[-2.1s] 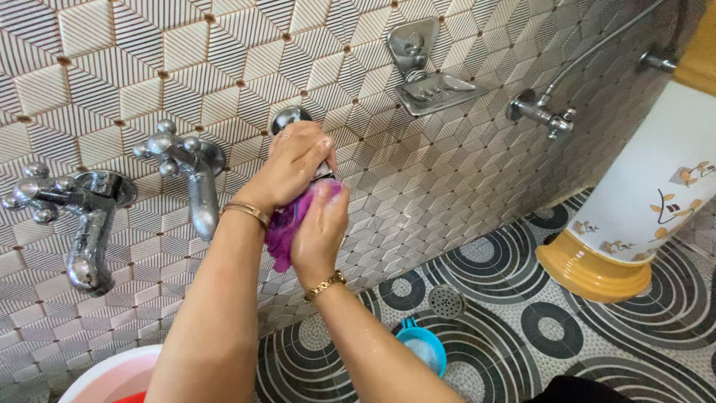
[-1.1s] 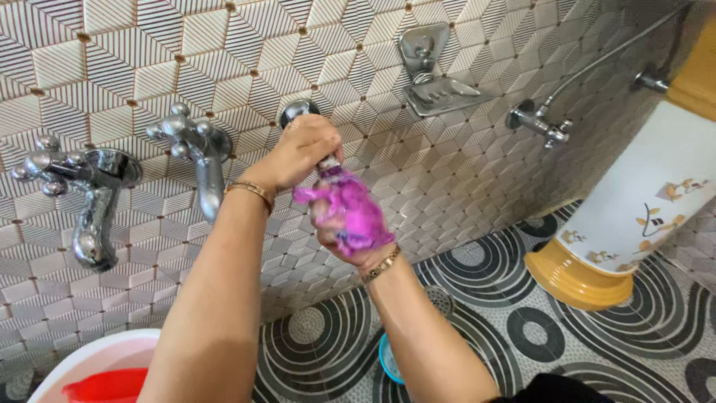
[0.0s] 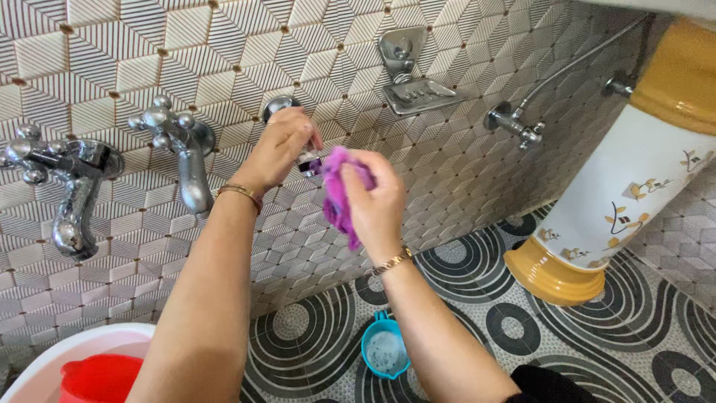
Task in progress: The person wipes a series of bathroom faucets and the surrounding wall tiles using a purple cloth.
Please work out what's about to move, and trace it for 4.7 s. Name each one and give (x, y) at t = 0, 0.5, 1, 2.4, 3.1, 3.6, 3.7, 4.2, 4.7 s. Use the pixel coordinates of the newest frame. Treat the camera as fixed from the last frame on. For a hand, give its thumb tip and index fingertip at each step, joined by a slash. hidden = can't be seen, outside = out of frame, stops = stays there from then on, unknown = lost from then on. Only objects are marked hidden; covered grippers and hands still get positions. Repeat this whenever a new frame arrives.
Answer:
purple cloth: (341, 194) (319, 182) (317, 179) (288, 122) (272, 113) (269, 108) (261, 110) (284, 106) (309, 116)
left hand: (310, 128)/(315, 147) (303, 127)/(313, 141) (302, 124)/(315, 138) (316, 156)/(289, 139) (325, 156)/(294, 129) (323, 155)/(297, 127) (323, 157)/(290, 129) (327, 156)/(280, 137) (330, 148)/(269, 123)
right hand: (346, 169)/(344, 158) (308, 161)/(301, 144) (310, 171)/(302, 156) (282, 108)/(281, 109) (277, 118)/(269, 116) (271, 107)/(266, 115) (269, 123)/(267, 123) (286, 112)/(279, 109) (304, 119)/(299, 105)

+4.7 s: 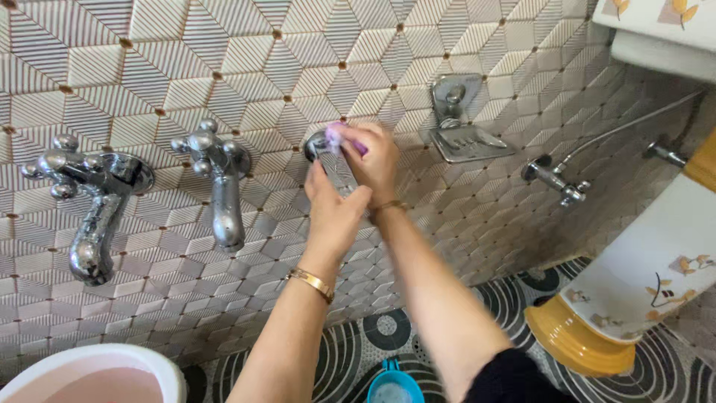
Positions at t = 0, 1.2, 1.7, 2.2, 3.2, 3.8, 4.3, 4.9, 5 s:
purple cloth: (348, 141) (351, 147) (326, 224) (301, 154) (314, 185) (390, 194) (314, 136) (307, 129) (312, 124)
left hand: (369, 180)/(310, 146) (368, 195)/(319, 153) (320, 217)/(303, 195) (303, 151)/(298, 143) (315, 179)/(314, 172) (308, 221)/(326, 214) (276, 200)/(308, 177) (280, 183)/(331, 167) (277, 180)/(316, 168)
right hand: (342, 143)/(340, 129) (339, 145)/(348, 142) (328, 198)/(333, 193) (330, 229)/(323, 230) (360, 262)/(353, 261) (409, 164)/(404, 153) (326, 151)/(339, 128) (316, 150)/(329, 133) (321, 152)/(331, 129)

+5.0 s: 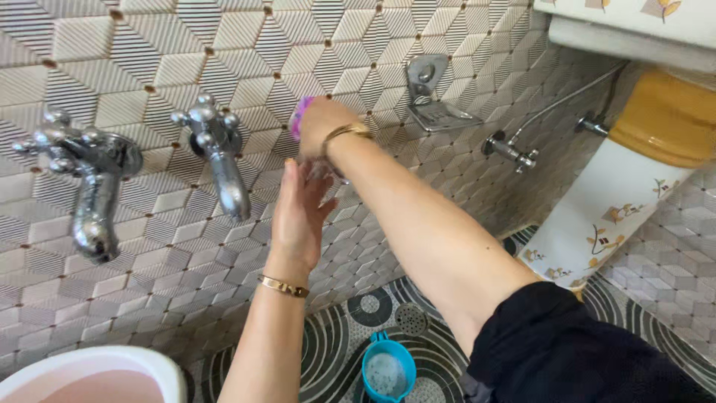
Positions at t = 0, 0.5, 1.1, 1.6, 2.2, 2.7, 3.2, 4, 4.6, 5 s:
purple cloth: (301, 115) (341, 203) (373, 188) (306, 173) (330, 107) (298, 123) (293, 140) (342, 132) (328, 143) (274, 167)
left hand: (284, 163)/(311, 154) (325, 175)/(322, 148) (331, 190)/(321, 149) (275, 171)/(317, 167) (267, 171)/(305, 166) (297, 179)/(309, 167) (337, 189)/(307, 151) (355, 201)/(335, 147) (355, 217)/(329, 151) (356, 220)/(327, 154)
right hand: (311, 141)/(319, 119) (334, 153)/(326, 163) (390, 148)/(355, 171) (300, 172)/(307, 175) (317, 107)/(324, 108) (302, 128)/(301, 129) (304, 129)/(286, 131) (326, 138)/(321, 121) (322, 157)/(323, 143) (312, 163)/(318, 153)

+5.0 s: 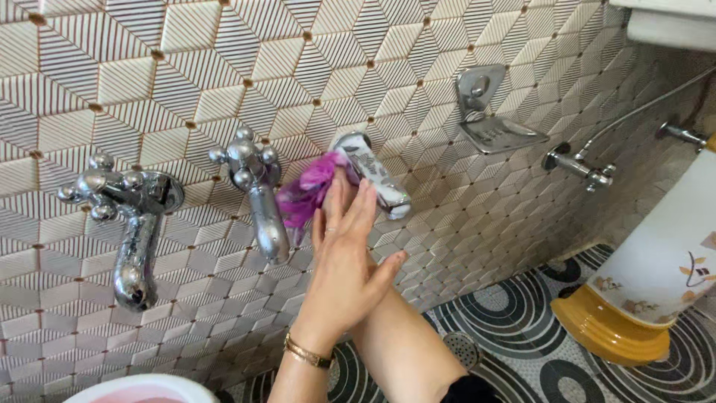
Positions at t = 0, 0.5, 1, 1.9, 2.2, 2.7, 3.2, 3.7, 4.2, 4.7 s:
purple cloth: (310, 188) (322, 194) (396, 159) (357, 196) (326, 155) (383, 224) (373, 228) (366, 234) (385, 211) (356, 210)
left hand: (400, 260)/(367, 184) (402, 262)/(380, 188) (382, 232)/(360, 187) (325, 227)/(321, 210) (329, 237)/(322, 217) (372, 173)/(363, 153) (391, 182)/(371, 145) (384, 176)/(380, 181) (370, 161)/(380, 144) (356, 201)/(366, 187)
right hand: (350, 183)/(356, 172) (360, 190)/(365, 179) (394, 149)/(398, 140) (361, 183)/(361, 164) (338, 165)/(350, 129) (384, 188)/(372, 193) (382, 176)/(352, 182) (376, 215)/(378, 201) (383, 201)/(404, 184) (378, 193)/(367, 182)

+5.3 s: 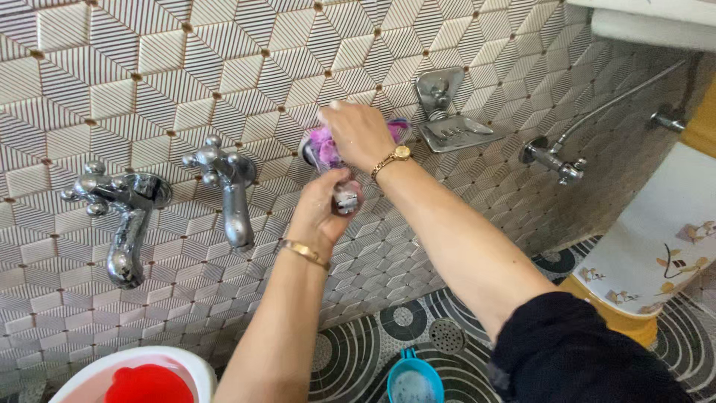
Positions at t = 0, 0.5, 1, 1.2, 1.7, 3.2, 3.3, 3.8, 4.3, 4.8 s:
purple cloth: (327, 146) (351, 144) (335, 151) (331, 151) (357, 151) (315, 161) (315, 166) (353, 190) (312, 246) (250, 207)
left hand: (346, 168)/(344, 169) (354, 168)/(356, 176) (352, 177)/(353, 181) (355, 177)/(358, 180) (352, 169)/(322, 150) (318, 174)/(318, 156) (317, 171)/(314, 161) (346, 197)/(334, 189) (262, 257)/(266, 252) (229, 186)/(233, 177)
right hand: (336, 132)/(329, 123) (351, 133)/(352, 126) (340, 139)/(333, 132) (317, 145)/(315, 144) (353, 154)/(354, 144) (349, 245)/(346, 239) (348, 246)/(345, 239) (339, 209)/(356, 178) (312, 233)/(316, 216) (250, 186)/(259, 192)

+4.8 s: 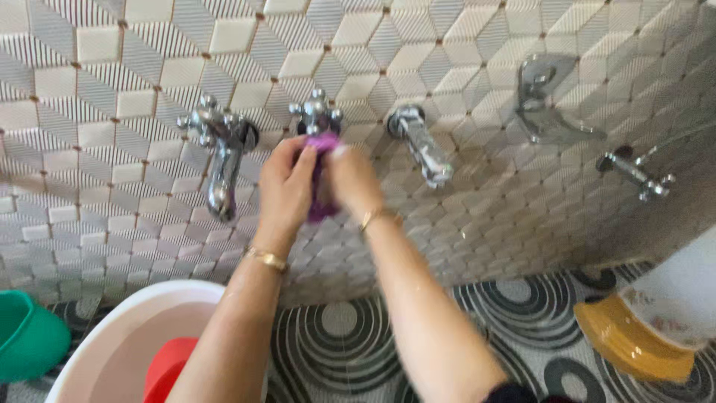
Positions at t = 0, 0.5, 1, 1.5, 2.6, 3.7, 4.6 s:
purple cloth: (322, 174) (375, 276) (465, 313) (379, 173) (363, 151) (369, 199) (400, 297)
left hand: (312, 149)/(313, 142) (361, 233)/(373, 209) (442, 321)/(458, 281) (398, 181)/(395, 166) (398, 197)/(400, 184) (391, 142)/(400, 132) (392, 123)/(415, 136)
right hand: (323, 153)/(328, 162) (381, 263)/(384, 223) (471, 263)/(448, 266) (404, 166)/(388, 162) (376, 143)/(361, 146) (366, 177)/(376, 172) (400, 286)/(405, 246)

